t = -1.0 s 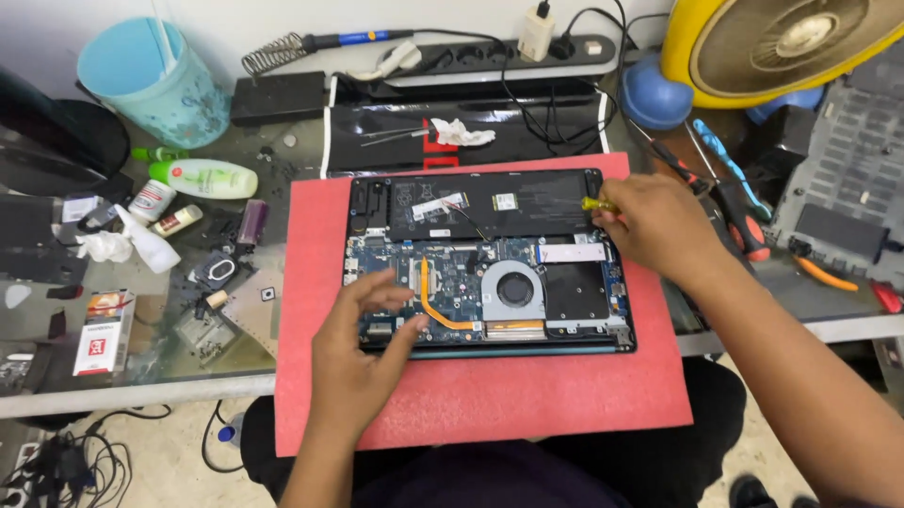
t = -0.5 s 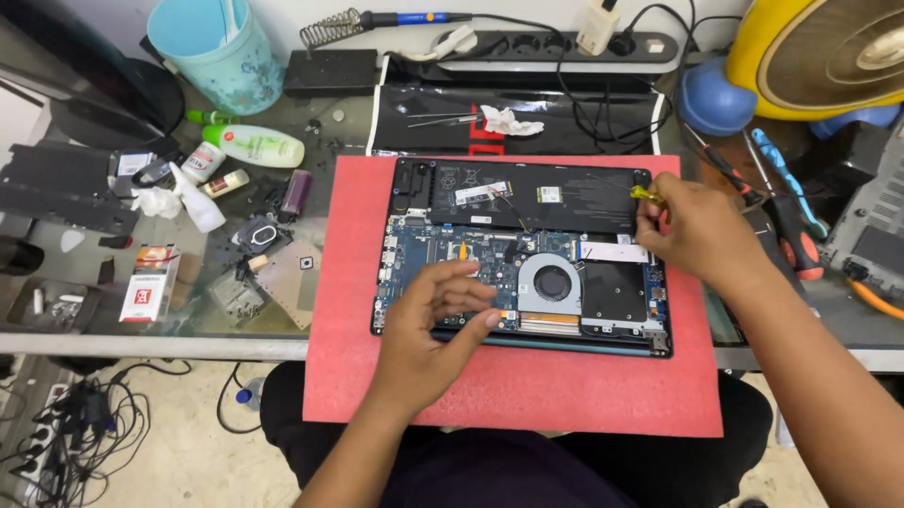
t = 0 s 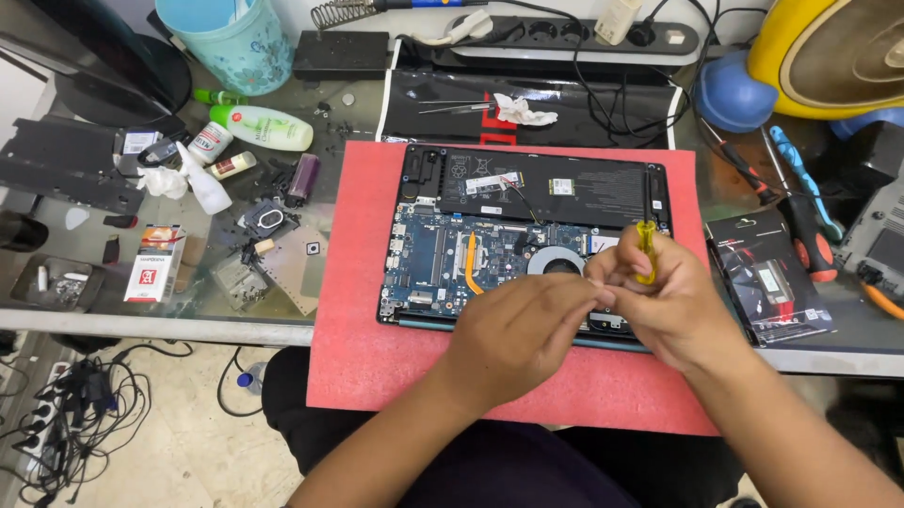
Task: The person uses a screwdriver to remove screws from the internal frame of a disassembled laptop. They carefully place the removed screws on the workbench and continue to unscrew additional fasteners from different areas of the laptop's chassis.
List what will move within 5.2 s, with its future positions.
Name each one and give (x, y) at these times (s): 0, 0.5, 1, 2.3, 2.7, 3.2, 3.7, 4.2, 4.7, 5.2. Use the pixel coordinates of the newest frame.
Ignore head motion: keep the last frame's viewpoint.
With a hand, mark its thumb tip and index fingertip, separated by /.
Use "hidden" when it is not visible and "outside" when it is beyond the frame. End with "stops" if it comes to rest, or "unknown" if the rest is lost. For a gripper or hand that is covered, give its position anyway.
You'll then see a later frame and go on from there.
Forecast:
small yellow-handled screwdriver: (646, 251) (673, 273) hidden (486, 205) (440, 173) (437, 180) (439, 159) hidden hidden hidden
left hand: (587, 297)/(595, 289) (457, 240)/(472, 206) (304, 149)/(320, 138) (420, 214)/(435, 193) (415, 196)/(415, 169) (419, 200)/(422, 173) (423, 200)/(421, 173) (429, 198)/(422, 163) (428, 196)/(417, 155) (430, 199)/(408, 154)
right hand: (600, 297)/(645, 274) (633, 297)/(654, 308) (794, 380)/(769, 374) (498, 210)/(507, 198) (466, 158)/(468, 169) (456, 166)/(453, 177) (455, 168)/(431, 177) (449, 177)/(465, 183) (439, 173)/(457, 175) (431, 164)/(444, 156)

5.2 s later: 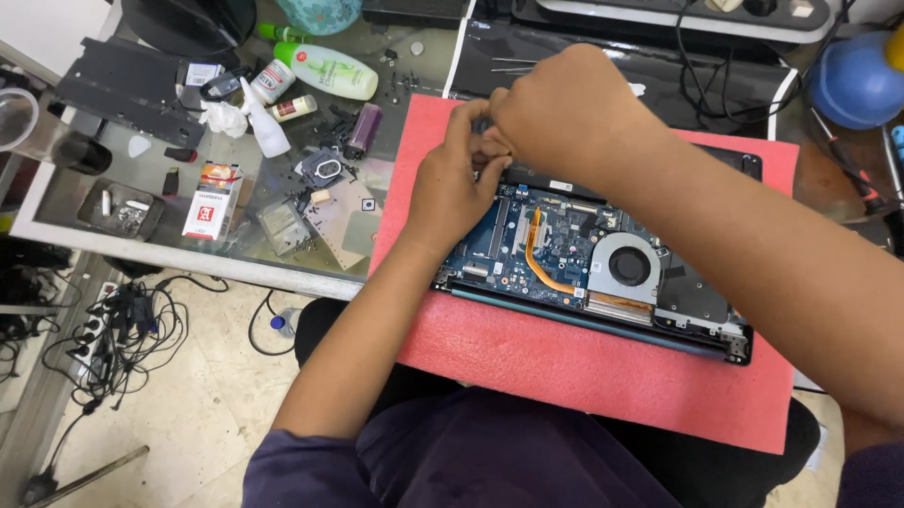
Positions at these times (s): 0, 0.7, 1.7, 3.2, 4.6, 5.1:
small yellow-handled screwdriver: hidden hidden hidden hidden (789, 326) (807, 347)
left hand: (503, 164)/(490, 112) (511, 158)/(490, 107) (510, 172)/(497, 113) (500, 174)/(494, 119) (376, 106)/(391, 74) (529, 135)/(538, 94)
right hand: (512, 125)/(526, 118) (508, 143)/(495, 118) (514, 138)/(525, 130) (520, 139)/(525, 123) (810, 327)/(805, 334) (833, 351)/(806, 360)

